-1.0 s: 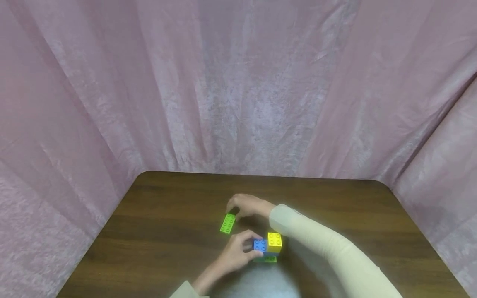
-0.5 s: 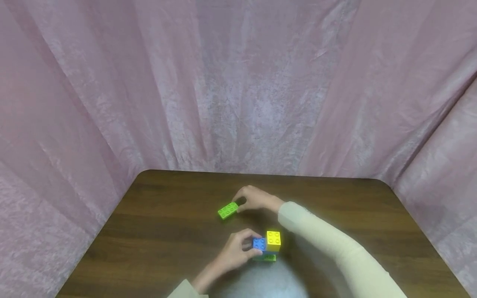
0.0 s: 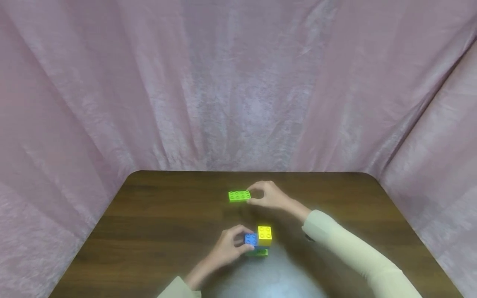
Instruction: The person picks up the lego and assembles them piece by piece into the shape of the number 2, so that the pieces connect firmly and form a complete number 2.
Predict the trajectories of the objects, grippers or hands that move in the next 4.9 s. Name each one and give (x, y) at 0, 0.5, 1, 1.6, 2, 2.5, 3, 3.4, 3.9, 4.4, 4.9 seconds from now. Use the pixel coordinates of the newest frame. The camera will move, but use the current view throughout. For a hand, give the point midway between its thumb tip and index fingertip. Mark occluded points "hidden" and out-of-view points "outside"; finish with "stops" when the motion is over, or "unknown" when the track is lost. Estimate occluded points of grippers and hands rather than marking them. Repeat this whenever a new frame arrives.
lime green flat lego brick: (239, 196) (254, 209) (260, 227) (259, 230) (259, 230) (259, 230) (259, 230) (259, 232) (259, 231) (258, 232) (263, 205)
multicolored lego stack: (258, 241) (258, 241) (258, 241) (258, 241) (258, 241) (258, 241) (258, 241) (258, 241) (258, 241) (257, 244) (262, 227)
left hand: (252, 240) (252, 239) (252, 237) (252, 237) (252, 238) (252, 238) (253, 237) (252, 238) (252, 238) (253, 239) (251, 224)
right hand: (245, 195) (261, 210) (266, 227) (266, 231) (266, 231) (263, 230) (262, 230) (261, 232) (261, 231) (261, 230) (267, 204)

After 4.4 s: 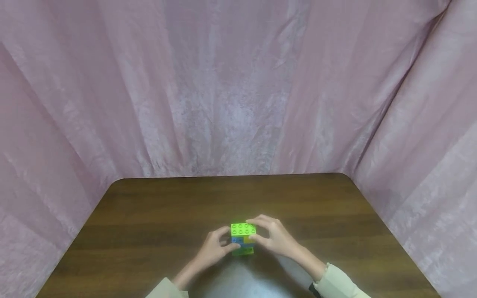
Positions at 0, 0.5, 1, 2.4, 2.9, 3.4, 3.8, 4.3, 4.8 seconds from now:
lime green flat lego brick: (243, 229) (247, 203) (249, 189) (242, 190) (242, 192) (239, 191) (241, 189) (240, 195) (239, 209)
multicolored lego stack: (243, 243) (247, 226) (247, 213) (243, 209) (244, 210) (241, 209) (242, 208) (242, 214) (241, 226)
left hand: (238, 238) (236, 222) (238, 222) (235, 217) (235, 218) (233, 218) (234, 214) (234, 221) (234, 235)
right hand: (246, 228) (251, 202) (253, 188) (249, 199) (249, 201) (246, 201) (247, 198) (246, 204) (245, 217)

